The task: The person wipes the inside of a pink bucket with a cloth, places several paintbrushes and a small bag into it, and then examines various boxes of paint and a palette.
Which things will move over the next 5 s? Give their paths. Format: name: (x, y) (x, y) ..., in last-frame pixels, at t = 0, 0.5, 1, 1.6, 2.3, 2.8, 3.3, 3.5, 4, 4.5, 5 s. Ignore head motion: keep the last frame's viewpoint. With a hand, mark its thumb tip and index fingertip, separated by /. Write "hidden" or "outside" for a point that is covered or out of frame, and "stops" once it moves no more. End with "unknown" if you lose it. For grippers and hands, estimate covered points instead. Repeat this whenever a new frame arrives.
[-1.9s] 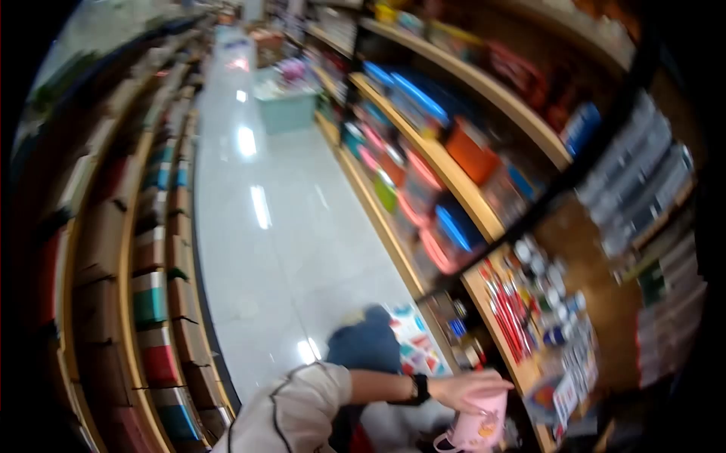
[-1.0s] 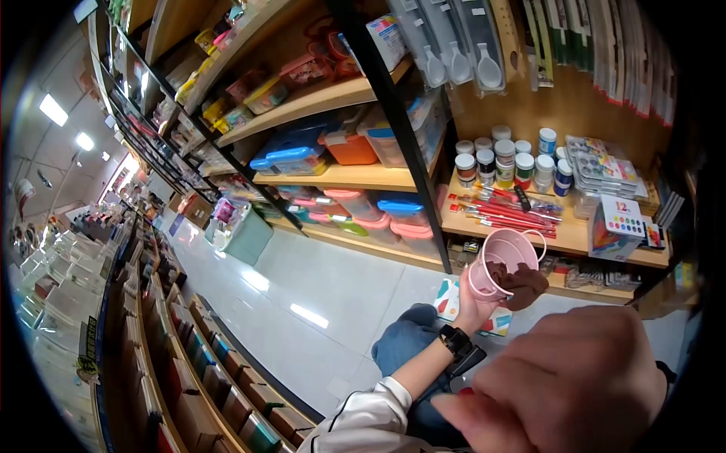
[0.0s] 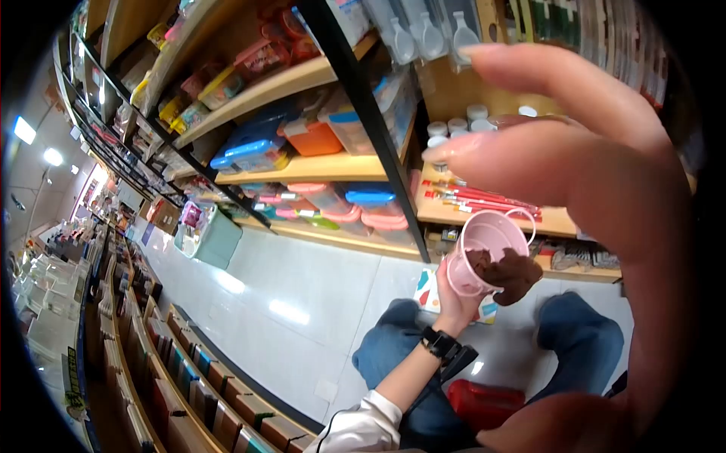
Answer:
pink bucket with two handles: (488, 251) (480, 222) (487, 244) (490, 251) (482, 250) (482, 251) (486, 251) (486, 252) (488, 251) stops
brown cloth: (509, 274) (506, 268) (502, 262) (518, 269) (514, 266) (509, 268) (515, 268) (517, 268) stops
right hand: (531, 257)/(528, 240) outside/(484, 317) outside/(415, 434) unknown

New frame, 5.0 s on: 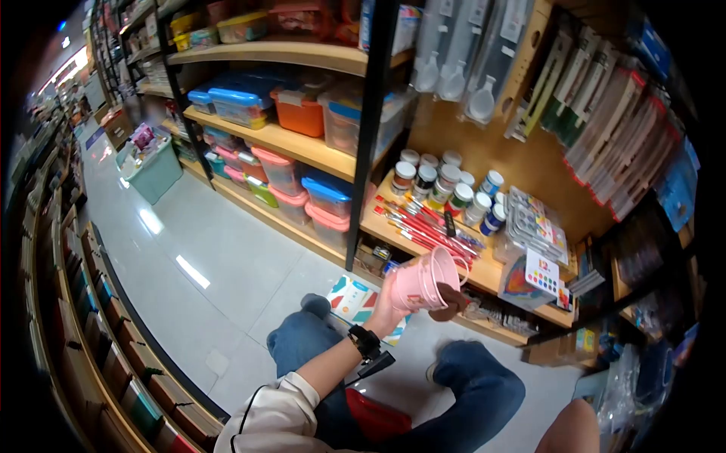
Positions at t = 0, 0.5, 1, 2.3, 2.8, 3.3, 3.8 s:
pink bucket with two handles: (425, 281) (425, 280) (426, 276) (409, 293) (448, 305) (443, 334) (444, 321)
brown cloth: (449, 301) (450, 300) (446, 300) (497, 363) (488, 339) (458, 354) hidden
left hand: (390, 268)/(414, 268) (391, 268)/(412, 268) (390, 265)/(415, 264) (423, 304)/(429, 290) (421, 280)/(441, 268) (422, 293)/(442, 305) (423, 294)/(430, 288)

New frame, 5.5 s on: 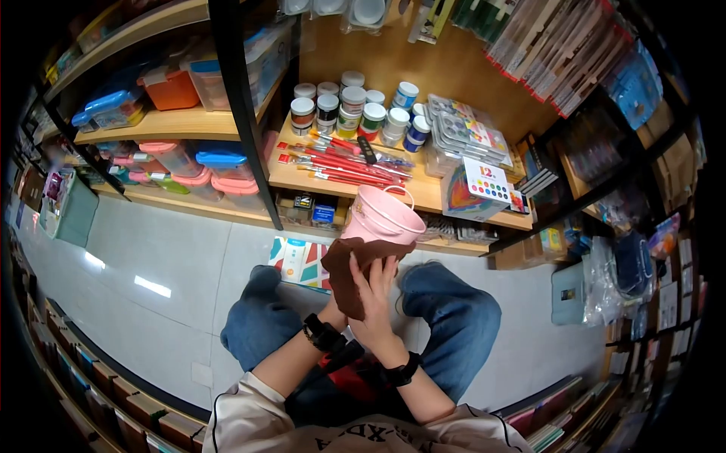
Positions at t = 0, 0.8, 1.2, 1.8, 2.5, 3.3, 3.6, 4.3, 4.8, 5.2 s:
pink bucket with two handles: (383, 222) (427, 262) (410, 256) (400, 301) (393, 252) (368, 236) (384, 263) (374, 281) (372, 305) (383, 291)
brown cloth: (356, 267) (471, 284) (442, 301) (447, 267) (405, 308) (379, 289) (463, 266) (426, 260) (435, 274) (475, 255)
left hand: (367, 284)/(374, 257) (380, 253)/(378, 220) (414, 302)/(398, 237) (367, 297)/(378, 257) (396, 277)/(373, 227) (357, 244)/(359, 231) (370, 265)/(359, 233) (370, 279)/(353, 242) (335, 268)/(373, 267) (338, 266)/(370, 268)
right hand: (353, 294)/(357, 254) (442, 279)/(431, 258) (432, 290)/(436, 275) (443, 286)/(425, 267) (387, 283)/(418, 259) (366, 289)/(378, 254) (479, 260)/(472, 246) (417, 263)/(421, 240) (445, 270)/(453, 247) (490, 254)/(476, 231)

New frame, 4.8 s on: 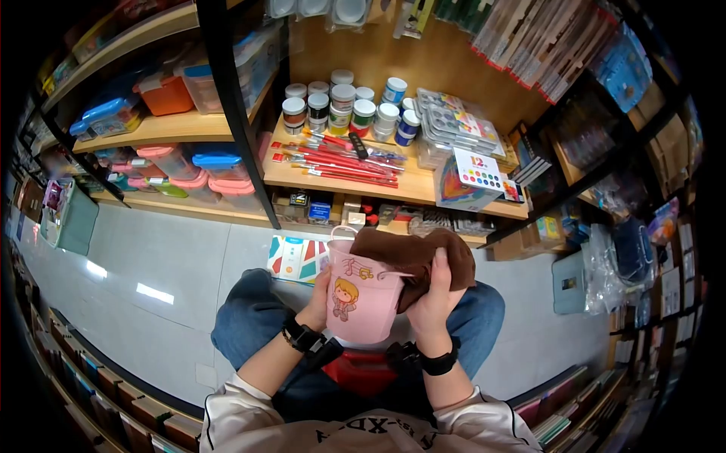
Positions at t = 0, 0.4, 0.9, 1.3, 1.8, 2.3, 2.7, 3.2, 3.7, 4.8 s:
pink bucket with two handles: (365, 294) (376, 280) (368, 307) (385, 319) (399, 346) (393, 284) (373, 261) (360, 251) (348, 260) (415, 257)
brown cloth: (422, 258) (463, 238) (409, 260) (403, 246) (414, 274) (457, 271) (420, 262) (392, 263) (376, 252) (457, 256)
left hand: (328, 258)/(365, 257) (330, 256)/(364, 259) (331, 256)/(367, 258) (354, 265)/(385, 286) (398, 314)/(407, 315) (375, 279)/(379, 260) (387, 278)/(356, 222) (372, 278)/(338, 223) (356, 247)/(345, 228) (368, 250)/(342, 215)
right hand: (432, 253)/(439, 231) (478, 236)/(463, 216) (429, 249)/(410, 237) (401, 265)/(391, 244) (413, 273)/(406, 264) (461, 269)/(450, 259) (401, 271)/(404, 243) (373, 278)/(371, 254) (367, 286)/(360, 258) (431, 270)/(451, 241)

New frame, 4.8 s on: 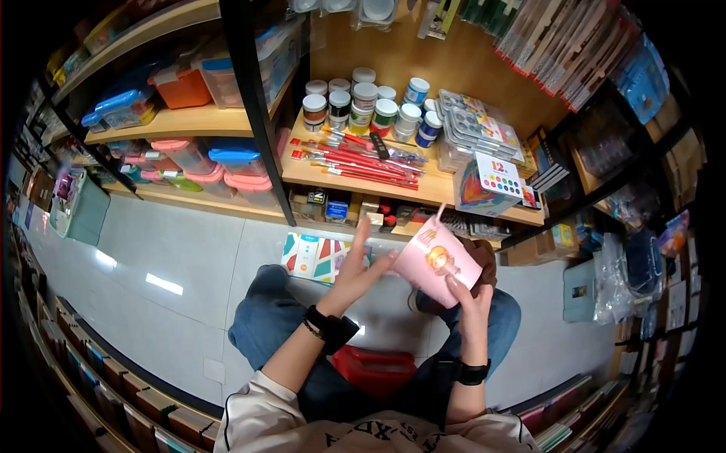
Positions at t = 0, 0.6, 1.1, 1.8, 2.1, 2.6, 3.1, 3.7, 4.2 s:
pink bucket with two handles: (438, 263) (414, 263) (408, 254) (365, 242) (384, 248) (378, 249) (415, 276) (407, 270) (377, 262)
brown cloth: (479, 264) (478, 252) (460, 250) (434, 257) (447, 253) (420, 277) (471, 272) (469, 265) (426, 269)
left hand: (390, 254)/(364, 216) (382, 258)/(384, 231) (380, 274)/(364, 233) (321, 237)/(348, 221) (351, 245)/(369, 231) (359, 264)/(330, 208) (384, 273)/(386, 227) (382, 262)/(389, 205) (352, 257)/(357, 215)
right hand: (454, 277)/(473, 248) (516, 262)/(509, 249) (440, 249)/(451, 228) (416, 261)/(421, 254) (433, 256)/(437, 225) (413, 262)/(410, 251) (487, 260)/(453, 248) (437, 291)/(449, 244) (406, 282)/(399, 271)

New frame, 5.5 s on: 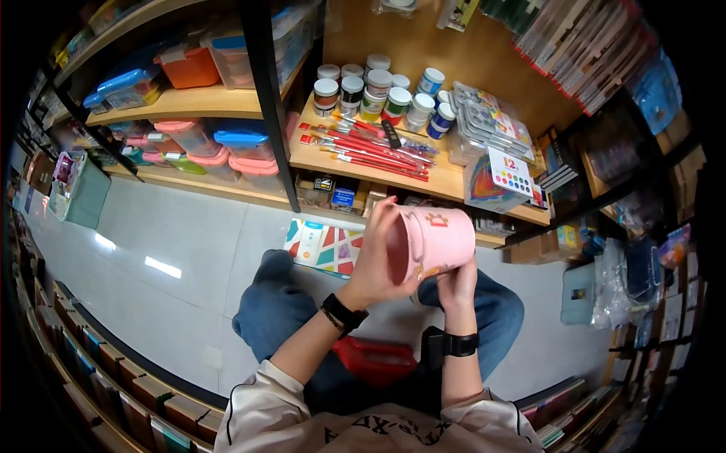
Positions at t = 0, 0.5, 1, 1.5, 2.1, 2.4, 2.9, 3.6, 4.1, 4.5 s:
pink bucket with two handles: (431, 242) (425, 265) (399, 270) (439, 227) (388, 222) (388, 222) (395, 228) (387, 232) (402, 241) (409, 240)
brown cloth: hidden (468, 255) (456, 290) (440, 283) (424, 287) (445, 262) (478, 243) (437, 267) (401, 286) (495, 294)
left hand: (417, 270)/(396, 204) (416, 292)/(420, 233) (392, 295)/(416, 253) (403, 257)/(378, 203) (366, 241)/(350, 202) (361, 240)/(344, 203) (377, 242)/(352, 198) (396, 273)/(362, 211) (382, 259)/(365, 206) (372, 245)/(370, 206)
right hand: (471, 237)/(455, 224) (463, 245)/(445, 235) (461, 260)/(455, 263) (475, 246)/(460, 250) (463, 238)/(430, 244) (458, 240)/(447, 229) (493, 262)/(508, 212) (373, 258)/(369, 226) (425, 282)/(407, 272) (512, 292)/(512, 268)

